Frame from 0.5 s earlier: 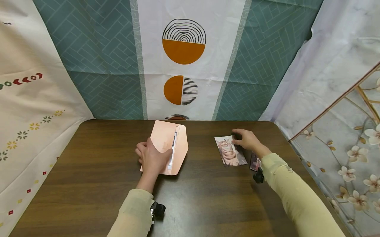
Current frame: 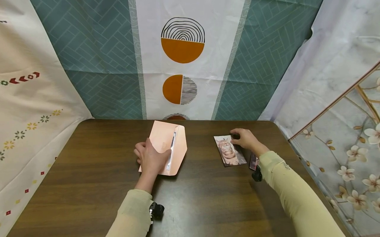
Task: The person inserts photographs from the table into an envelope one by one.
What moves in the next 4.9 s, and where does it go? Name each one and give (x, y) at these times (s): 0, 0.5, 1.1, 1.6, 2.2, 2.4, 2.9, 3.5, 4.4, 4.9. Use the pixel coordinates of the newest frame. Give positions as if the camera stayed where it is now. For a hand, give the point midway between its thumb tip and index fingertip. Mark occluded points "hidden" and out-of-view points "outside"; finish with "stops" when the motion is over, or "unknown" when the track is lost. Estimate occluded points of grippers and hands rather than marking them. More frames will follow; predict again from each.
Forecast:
orange cat photograph: (229, 150) (228, 150) (227, 150) (223, 150) (215, 144) (210, 142) (192, 147) (187, 153) (188, 151) (191, 152)
right hand: (229, 137) (229, 138) (230, 139) (228, 138) (224, 132) (219, 129) (200, 132) (193, 138) stops

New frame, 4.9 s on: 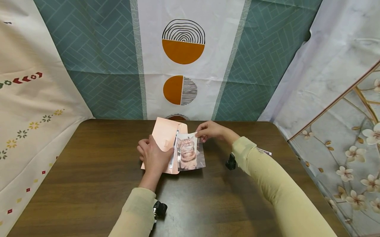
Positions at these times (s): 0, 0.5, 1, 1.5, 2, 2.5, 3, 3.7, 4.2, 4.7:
orange cat photograph: (191, 151) (186, 148) (182, 149) (182, 150) (180, 151) (178, 151) (178, 152) (177, 152) (177, 151) hidden
right hand: (194, 136) (191, 134) (186, 135) (188, 134) (183, 135) (180, 134) (179, 135) (178, 135) (179, 135) (195, 133)

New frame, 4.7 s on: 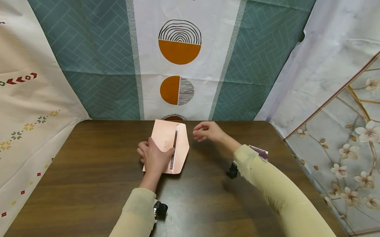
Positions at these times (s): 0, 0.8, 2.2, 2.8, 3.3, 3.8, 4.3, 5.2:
right hand: (193, 133) (234, 129) (262, 147) (262, 151) stops

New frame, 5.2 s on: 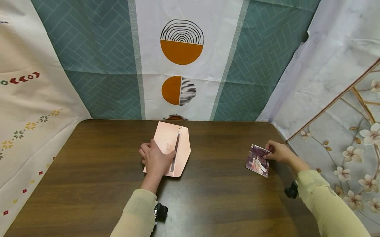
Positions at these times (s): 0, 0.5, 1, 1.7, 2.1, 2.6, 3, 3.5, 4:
purple photograph of robed figures: (258, 161) (256, 157) (250, 148) (231, 140) (218, 139) (204, 141) (195, 145) (189, 151) (187, 150)
right hand: (264, 155) (262, 147) (257, 137) (238, 129) (225, 127) (211, 128) (200, 132) (192, 137) (190, 137)

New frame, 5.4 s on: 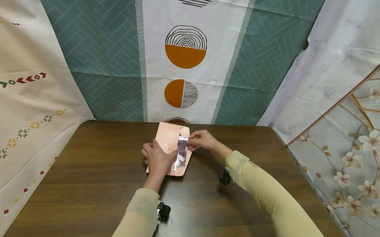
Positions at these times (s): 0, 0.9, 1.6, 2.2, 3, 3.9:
pink envelope: (170, 148) (171, 149) (171, 148) (170, 148) (165, 151) (162, 155)
left hand: (163, 145) (165, 145) (165, 145) (164, 145) (158, 147) (155, 153)
right hand: (186, 142) (182, 142) (179, 142) (179, 141) (202, 140) (221, 145)

